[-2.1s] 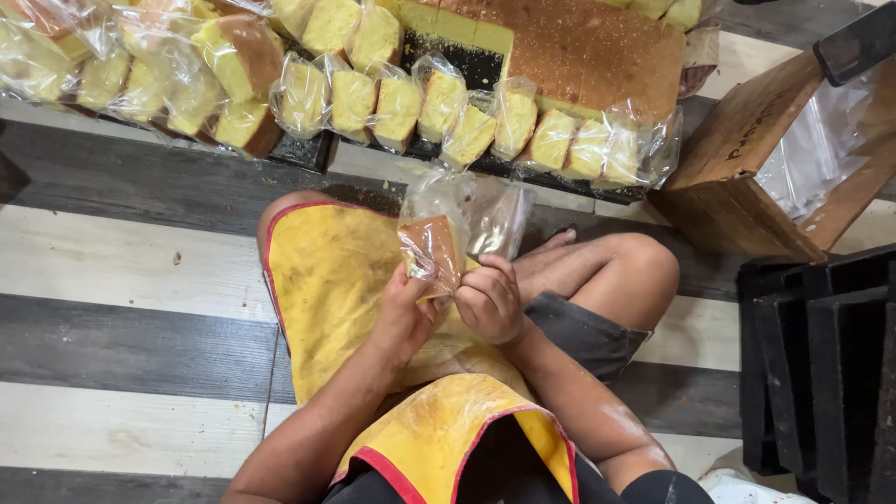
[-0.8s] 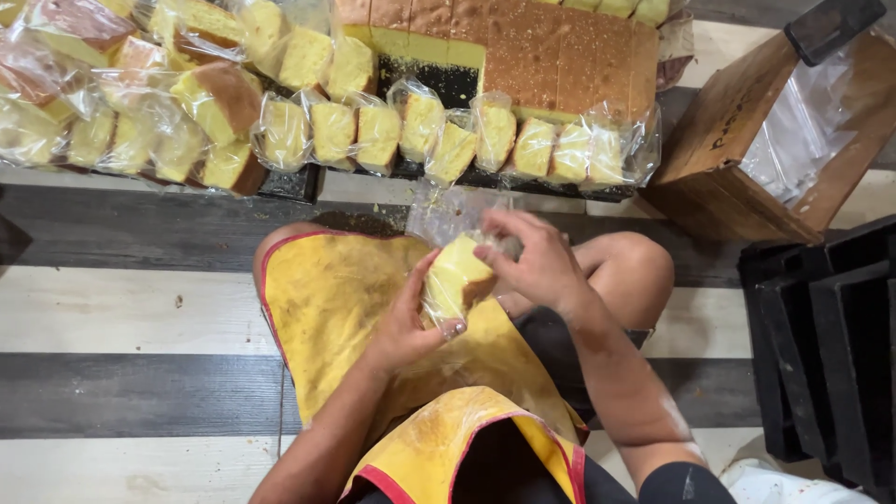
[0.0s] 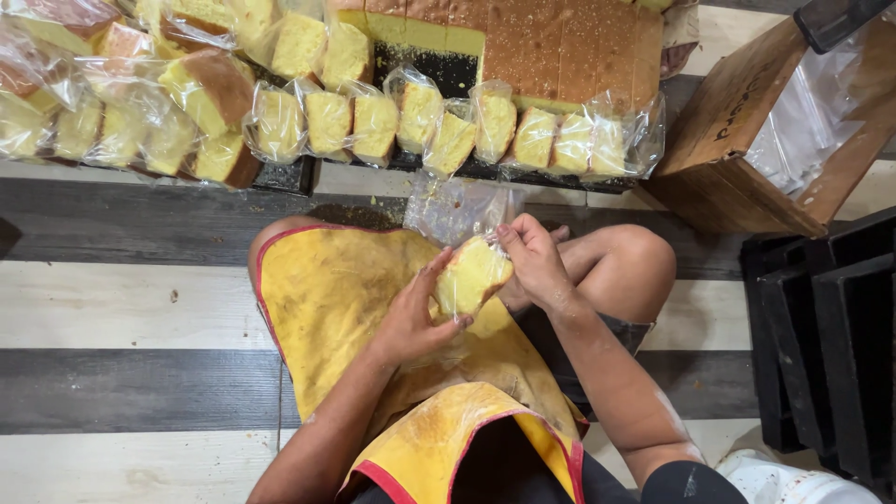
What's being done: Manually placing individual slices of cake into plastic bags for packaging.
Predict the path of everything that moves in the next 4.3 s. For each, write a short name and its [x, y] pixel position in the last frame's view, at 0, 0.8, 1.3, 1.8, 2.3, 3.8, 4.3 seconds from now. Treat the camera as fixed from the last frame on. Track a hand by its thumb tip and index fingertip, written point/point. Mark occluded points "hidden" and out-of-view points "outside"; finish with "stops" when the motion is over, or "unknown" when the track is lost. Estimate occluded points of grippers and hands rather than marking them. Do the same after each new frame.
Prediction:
yellow cake slice: [472, 277] [479, 273] [477, 275] [475, 280] [485, 278] [412, 219] [449, 187]
clear plastic bag: [476, 266] [483, 260] [481, 262] [485, 267] [495, 265] [406, 206] [449, 182]
left hand: [469, 320]/[446, 248] [478, 318]/[463, 247] [481, 316]/[456, 240] [467, 313]/[454, 243] [479, 311]/[467, 238] [413, 252]/[422, 215] [448, 233]/[431, 182]
right hand: [504, 228]/[504, 238] [502, 233]/[498, 239] [498, 237]/[489, 240] [523, 229]/[517, 235] [536, 216]/[525, 220] [474, 257]/[477, 254] [467, 276]/[479, 260]

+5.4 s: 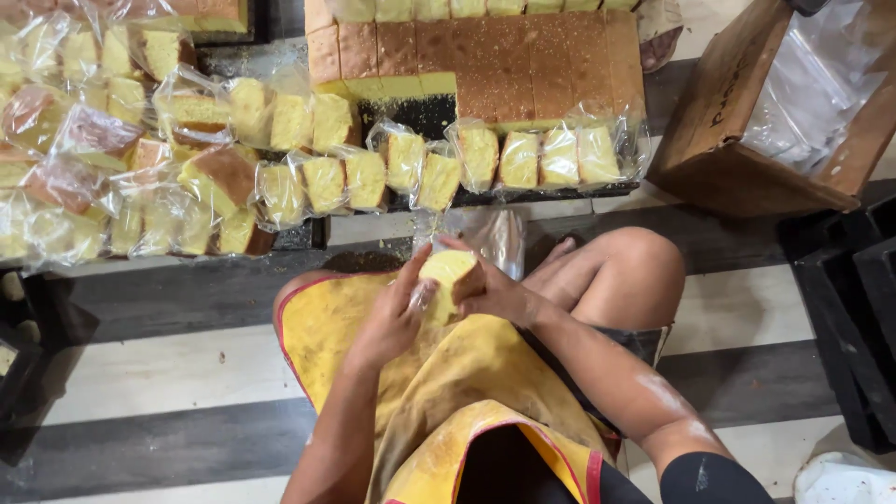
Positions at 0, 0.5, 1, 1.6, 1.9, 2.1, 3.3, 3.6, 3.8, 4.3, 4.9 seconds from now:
yellow cake slice: [451, 279] [448, 299] [436, 307] [427, 293] [297, 260] [328, 233] [379, 114] stops
clear plastic bag: [447, 283] [444, 302] [431, 307] [422, 293] [272, 264] [315, 231] [376, 109] stops
clear plastic bag: hidden hidden hidden hidden hidden hidden [436, 250] [437, 258] [441, 253] [423, 255] [426, 274]
left hand: [434, 286]/[429, 246] [438, 295]/[426, 253] [404, 305]/[390, 265] [393, 283]/[395, 289] [283, 293]/[281, 280] [321, 240]/[310, 258] [429, 269]/[420, 234] [402, 251]/[405, 246] [391, 245]/[393, 241] [421, 283]/[412, 286] [397, 286]/[389, 284]
right hand: [458, 314]/[440, 242] [457, 312]/[427, 266] [452, 300]/[422, 269] [456, 255]/[436, 252] [482, 235]/[472, 229] [469, 240]/[464, 237] [450, 262]/[443, 258] [463, 272]/[465, 261] [477, 236]/[473, 232] [438, 256]/[442, 256] [446, 269]/[455, 265]

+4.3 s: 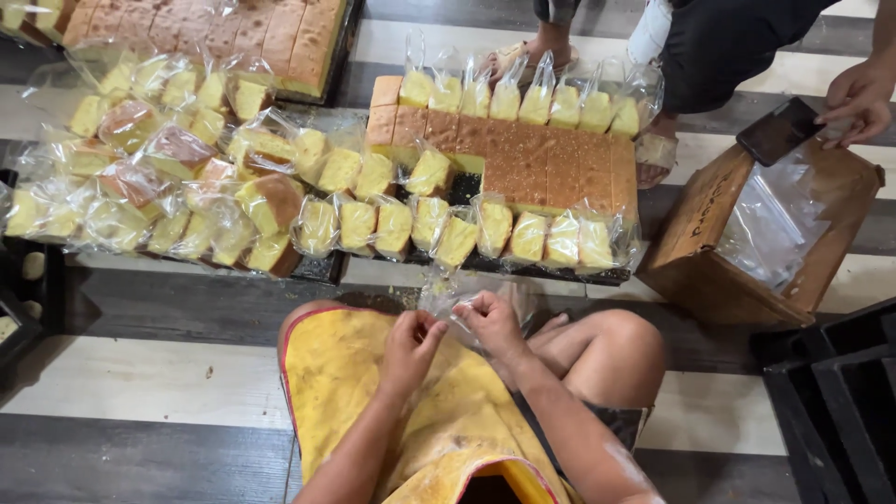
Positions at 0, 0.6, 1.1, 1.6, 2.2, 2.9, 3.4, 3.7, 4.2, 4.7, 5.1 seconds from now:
yellow cake slice: [500, 179] [500, 179] [500, 179] [500, 179] [500, 179] [500, 193] [442, 205] [420, 320] [441, 327] [432, 313] [420, 314]
clear plastic bag: [448, 301] [450, 315] [438, 330] [438, 317] [439, 321] [446, 323] [448, 309] [446, 294] [458, 286] [444, 290] [430, 289]
left hand: [444, 322]/[434, 325] [423, 319]/[415, 317] [414, 335]/[413, 321] [456, 366]/[455, 361] [422, 249]/[423, 244] [513, 198]/[492, 208] [442, 207]/[443, 191] [425, 348]/[406, 298] [432, 351]/[431, 302] [430, 343]/[400, 288] [420, 316]/[400, 295]
right hand: [459, 307]/[462, 309] [468, 315]/[476, 313] [459, 325]/[451, 316] [442, 350]/[433, 338] [451, 312]/[451, 307] [432, 330]/[430, 329] [450, 301]/[447, 297] [458, 288]/[459, 285] [451, 312]/[448, 307] [427, 335]/[418, 329] [433, 315]/[431, 308]

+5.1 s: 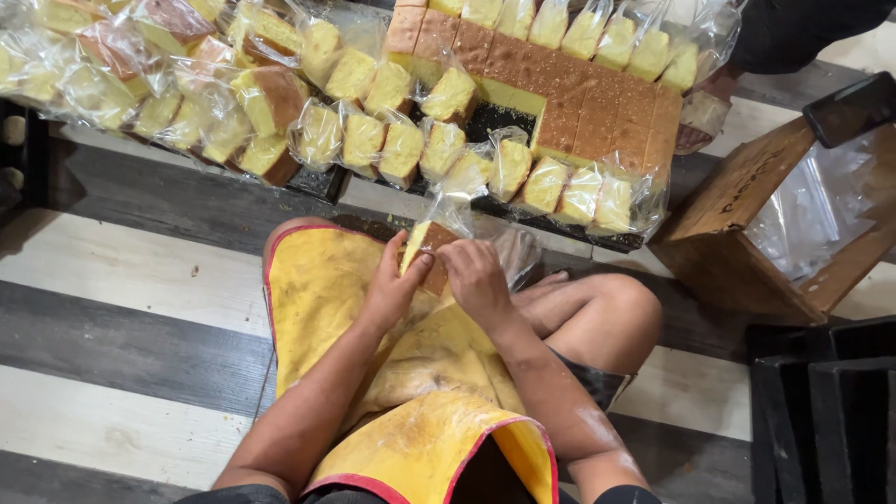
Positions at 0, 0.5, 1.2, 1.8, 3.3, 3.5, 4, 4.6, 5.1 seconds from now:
yellow cake slice: [427, 253] [409, 234] [408, 236] [393, 225] [505, 124] [497, 120] [505, 122] stops
clear plastic bag: [441, 228] [418, 219] [414, 212] [400, 220] [508, 115] [498, 116] [507, 115] stops
left hand: [427, 256]/[408, 230] [393, 239]/[404, 232] [406, 247]/[406, 246] [394, 240]/[398, 219] [523, 93]/[504, 105] [497, 115]/[488, 109] [433, 264]/[434, 257] [417, 232]/[417, 231] [432, 259]/[422, 244]
right hand: [442, 257]/[441, 249] [440, 255]/[441, 253] [442, 260]/[444, 260] [432, 272]/[438, 266] [447, 275]/[449, 270] [456, 279]/[461, 271] [469, 275]/[468, 269] [499, 257]/[499, 250] [474, 257]/[479, 262]

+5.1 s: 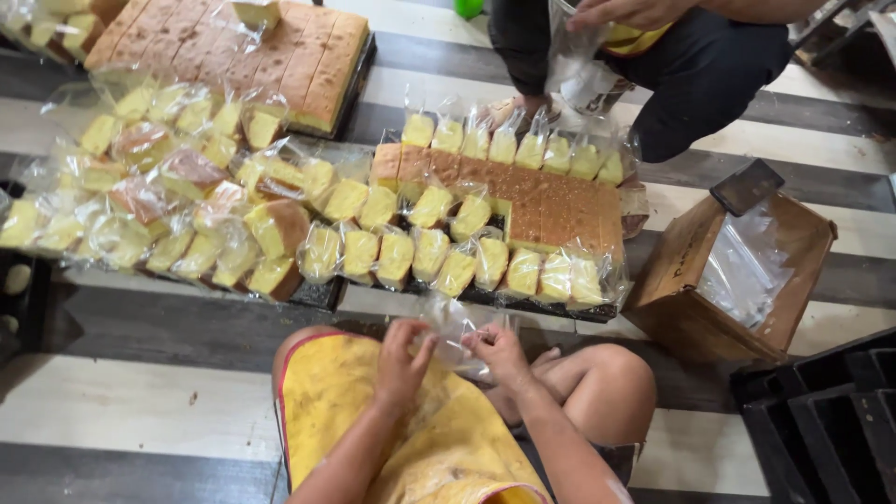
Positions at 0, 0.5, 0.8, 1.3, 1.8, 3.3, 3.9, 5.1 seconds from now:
yellow cake slice: [526, 224] [526, 224] [526, 224] [526, 224] [526, 224] [446, 339] [448, 355] [446, 330]
clear plastic bag: [452, 333] [452, 357] [461, 346] [463, 342] [456, 345] [470, 327] [471, 324] [450, 314]
left hand: [431, 336]/[421, 324] [418, 364]/[418, 363] [428, 367]/[435, 338] [459, 379]/[456, 363] [501, 253]/[499, 251] [444, 364]/[427, 314] [444, 378]/[436, 331] [432, 340]/[426, 328]
right hand: [465, 338]/[470, 343] [476, 363]/[476, 353] [471, 366]/[461, 355] [463, 362]/[457, 356] [461, 339]/[460, 334] [470, 327]/[471, 326] [459, 344]/[457, 334] [454, 357]/[455, 358]

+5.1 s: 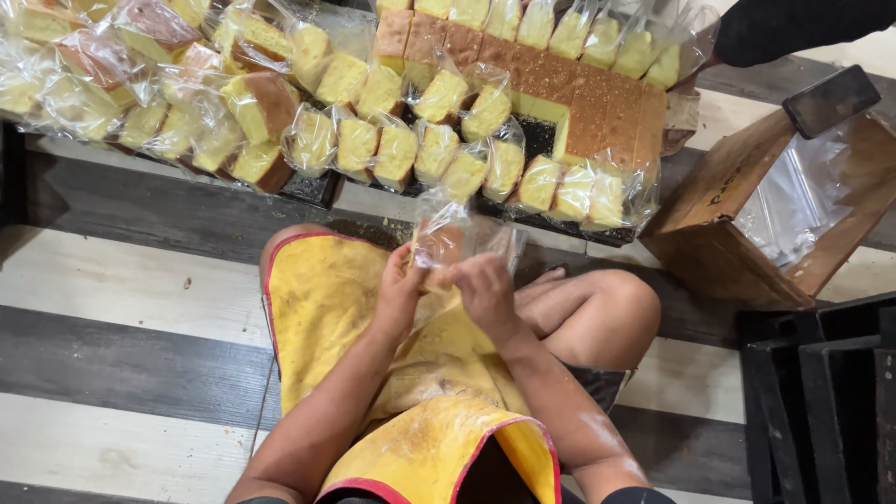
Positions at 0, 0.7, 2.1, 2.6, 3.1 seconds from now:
yellow cake slice: [440, 248] [407, 236] [435, 236] [465, 289] [565, 105]
clear plastic bag: [445, 231] [411, 229] [434, 247] [464, 263] [573, 93]
left hand: [424, 257]/[419, 242] [412, 254]/[410, 240] [423, 258]/[411, 215] [440, 253]/[442, 238] [418, 224]/[421, 223]
right hand: [445, 280]/[446, 282] [453, 270]/[459, 268] [433, 311]/[437, 306] [472, 262]/[468, 258] [609, 112]/[595, 119]

